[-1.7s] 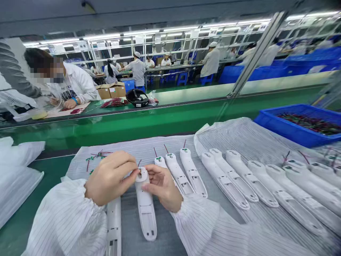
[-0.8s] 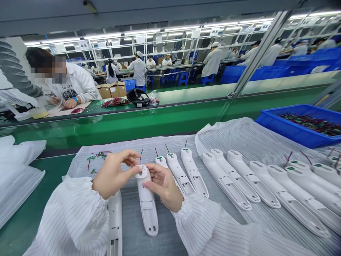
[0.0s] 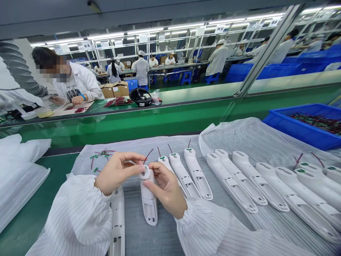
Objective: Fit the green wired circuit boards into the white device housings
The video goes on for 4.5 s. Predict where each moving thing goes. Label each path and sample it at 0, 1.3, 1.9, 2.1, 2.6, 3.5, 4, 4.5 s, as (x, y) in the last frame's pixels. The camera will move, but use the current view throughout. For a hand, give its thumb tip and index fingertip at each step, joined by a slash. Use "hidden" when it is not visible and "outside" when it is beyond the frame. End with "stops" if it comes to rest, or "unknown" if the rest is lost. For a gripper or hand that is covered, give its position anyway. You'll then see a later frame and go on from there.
white device housing: (149, 196) (148, 197) (149, 196) (147, 194) (145, 193) (151, 189) (157, 188) (157, 186)
white device housing: (118, 223) (118, 223) (118, 223) (118, 223) (118, 223) (118, 223) (118, 223) (120, 236)
green circuit board with wires: (144, 170) (142, 170) (142, 169) (140, 166) (137, 168) (142, 162) (150, 161) (151, 160)
left hand: (147, 167)/(148, 161) (144, 173)/(149, 166) (146, 169)/(146, 163) (143, 165)/(141, 162) (137, 157)/(137, 162) (141, 167)/(144, 172) unknown
right hand: (145, 181)/(145, 169) (144, 182)/(146, 170) (143, 181)/(144, 168) (140, 186)/(141, 164) (138, 191)/(135, 166) (150, 182)/(141, 161) (155, 177)/(151, 159) (150, 187)/(147, 168)

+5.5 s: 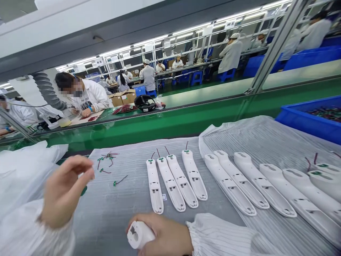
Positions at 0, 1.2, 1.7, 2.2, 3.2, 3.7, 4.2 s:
white device housing: (147, 240) (143, 219) (146, 216) (145, 216) (145, 214) (139, 218) (139, 218)
green circuit board with wires: (116, 183) (111, 179) (116, 200) (113, 198) (126, 201) (129, 204) hidden
right hand: outside/(129, 239) (140, 244)/(138, 230) (138, 218)/(136, 211) (137, 222)/(136, 214) (133, 218)/(137, 218) (130, 229)/(140, 227) (130, 233)/(139, 229)

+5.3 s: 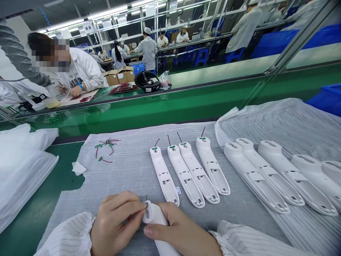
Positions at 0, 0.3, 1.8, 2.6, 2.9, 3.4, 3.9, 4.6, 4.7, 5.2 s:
left hand: (139, 208)/(146, 210) (142, 212)/(146, 213) (148, 203)/(143, 180) (149, 200)/(147, 198) (149, 201)/(148, 197) (149, 203)/(149, 205) (147, 206)/(149, 205) (142, 203)/(148, 207) (140, 202)/(147, 204) (136, 208)/(144, 204)
right hand: (142, 231)/(150, 230) (143, 231)/(149, 231) (145, 226)/(150, 227) (145, 223)/(150, 225) (146, 223)/(153, 225) (144, 224)/(147, 224) (143, 232)/(145, 232) (144, 230)/(149, 230) stops

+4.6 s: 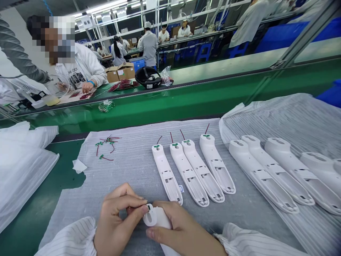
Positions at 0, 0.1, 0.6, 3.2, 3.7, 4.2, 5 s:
white device housing: (166, 240) (167, 239) (166, 239) (150, 200) (153, 194) (157, 185) (150, 169)
green circuit board with wires: (148, 207) (147, 206) (146, 207) hidden hidden (134, 162) (147, 157)
left hand: (144, 203)/(150, 207) (143, 202)/(150, 204) (138, 207)/(146, 204) unknown
right hand: (147, 230)/(152, 230) (146, 227)/(152, 229) (148, 229)/(153, 231) (145, 209)/(147, 211) unknown

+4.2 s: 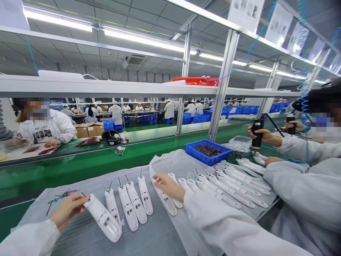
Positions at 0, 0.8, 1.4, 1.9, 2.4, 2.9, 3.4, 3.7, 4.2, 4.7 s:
white device housing: (166, 199) (166, 199) (164, 196) (131, 250) outside outside stops
white device housing: (175, 195) (175, 195) (172, 190) (144, 248) (80, 252) (89, 237) (104, 232) (104, 241) (103, 248) (103, 252)
green circuit board with wires: (87, 198) (99, 200) (99, 194) stops
green circuit board with wires: (53, 212) (53, 212) (53, 212) (52, 212) (50, 203) (47, 193) (66, 208) (81, 208) (84, 210) (82, 212)
left hand: (91, 196)/(89, 203) (102, 196)/(101, 200) (64, 194)/(65, 195) (59, 209)/(49, 215) unknown
right hand: (156, 183)/(153, 179) (151, 186)/(157, 173) (157, 187)/(152, 175) outside/(117, 229) outside/(55, 236) (79, 220)/(76, 206) (90, 207)/(99, 199) (89, 214)/(98, 207) (87, 219)/(97, 213) (86, 221)/(96, 214)

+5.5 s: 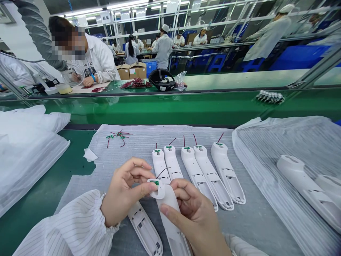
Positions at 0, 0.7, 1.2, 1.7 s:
white device housing: (171, 220) (166, 204) (168, 217) (285, 191)
green circuit board with wires: (154, 183) (151, 176) (149, 183) (277, 146)
left hand: (155, 184)/(149, 171) (150, 169)/(146, 166) (144, 179)/(155, 181) outside
right hand: (159, 205)/(166, 194) (160, 200)/(147, 175) (161, 204)/(149, 181) (260, 173)/(269, 146)

